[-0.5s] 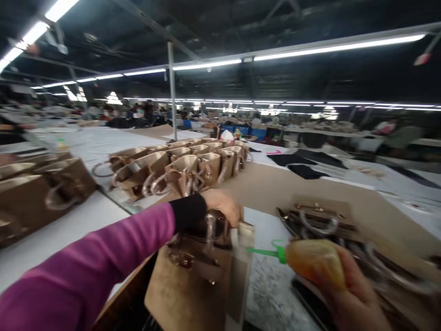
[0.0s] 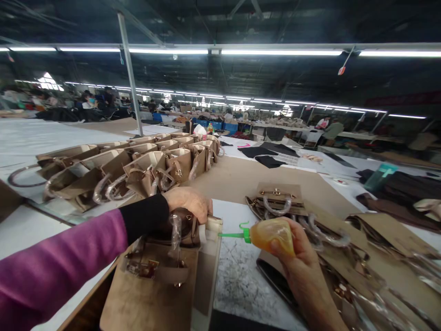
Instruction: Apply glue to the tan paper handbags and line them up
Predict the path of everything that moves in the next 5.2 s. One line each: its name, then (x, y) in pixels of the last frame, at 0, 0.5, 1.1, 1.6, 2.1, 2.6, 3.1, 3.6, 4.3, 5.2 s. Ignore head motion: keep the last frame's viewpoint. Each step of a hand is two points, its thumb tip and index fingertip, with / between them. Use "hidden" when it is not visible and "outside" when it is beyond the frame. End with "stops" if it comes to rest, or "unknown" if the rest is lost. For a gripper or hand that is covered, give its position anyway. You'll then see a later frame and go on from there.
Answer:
glue squeeze bottle with green nozzle: (267, 244) (267, 247) (261, 279) (259, 294) (253, 239) (240, 224) (236, 227) (240, 231) (242, 239) (239, 257)
tan handbag with wrapped handles: (164, 284) (167, 283) (169, 286) (175, 269) (176, 239) (176, 218) (175, 224) (174, 234) (174, 236) (174, 238)

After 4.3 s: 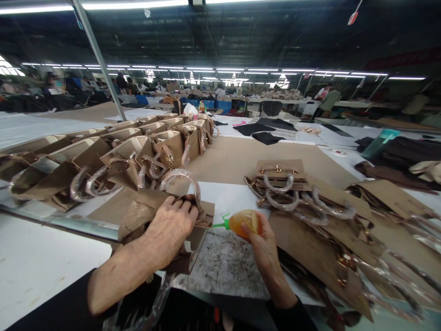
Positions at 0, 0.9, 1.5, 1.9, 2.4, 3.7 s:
glue squeeze bottle with green nozzle: (244, 224) (241, 244) (240, 235) (240, 226) (239, 250) (238, 265)
right hand: (242, 221)/(249, 214) (243, 241)/(245, 232) (240, 235)/(247, 225) (238, 225)/(246, 217) (242, 247)/(244, 238) (240, 261)/(241, 251)

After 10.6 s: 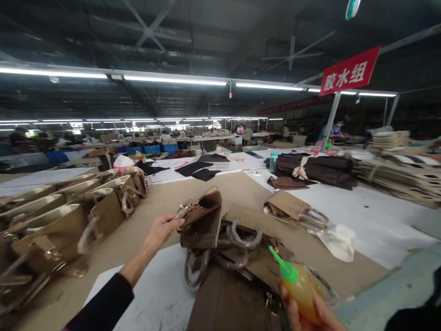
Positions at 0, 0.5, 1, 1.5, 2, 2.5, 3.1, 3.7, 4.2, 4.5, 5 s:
glue squeeze bottle with green nozzle: hidden (231, 261) (131, 233) (141, 235) (134, 238) (92, 292) (85, 292) (91, 305) outside outside outside
tan handbag with wrapped handles: (203, 223) (161, 271) outside outside outside outside outside outside outside outside hidden

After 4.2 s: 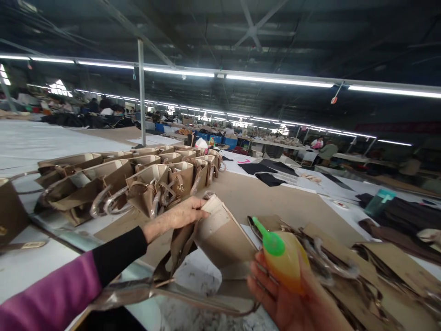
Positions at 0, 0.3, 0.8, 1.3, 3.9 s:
glue squeeze bottle with green nozzle: (285, 260) (289, 259) (294, 257) (277, 251) (270, 289)
tan handbag with wrapped handles: (214, 253) (202, 266) (184, 292) (185, 285) hidden
left hand: (211, 218)/(213, 221) (200, 223)/(200, 225) (195, 249)/(195, 250) (199, 255)/(201, 257) unknown

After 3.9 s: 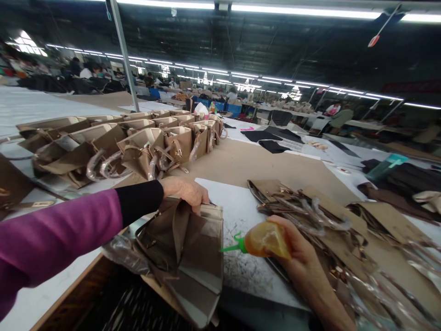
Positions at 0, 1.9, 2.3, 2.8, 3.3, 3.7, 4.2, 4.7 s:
glue squeeze bottle with green nozzle: (265, 240) (264, 224) (249, 213) (244, 208) (243, 214) (241, 221) (239, 239) (237, 254)
tan handbag with wrapped handles: hidden (183, 210) (182, 219) (183, 226) (180, 231) stops
right hand: (267, 244)/(268, 223) (270, 222)/(270, 212) (249, 210)/(257, 203) (243, 206)/(250, 198) (244, 211)/(250, 204) (241, 218)/(247, 211) (239, 236)/(244, 225) (238, 254)/(243, 239)

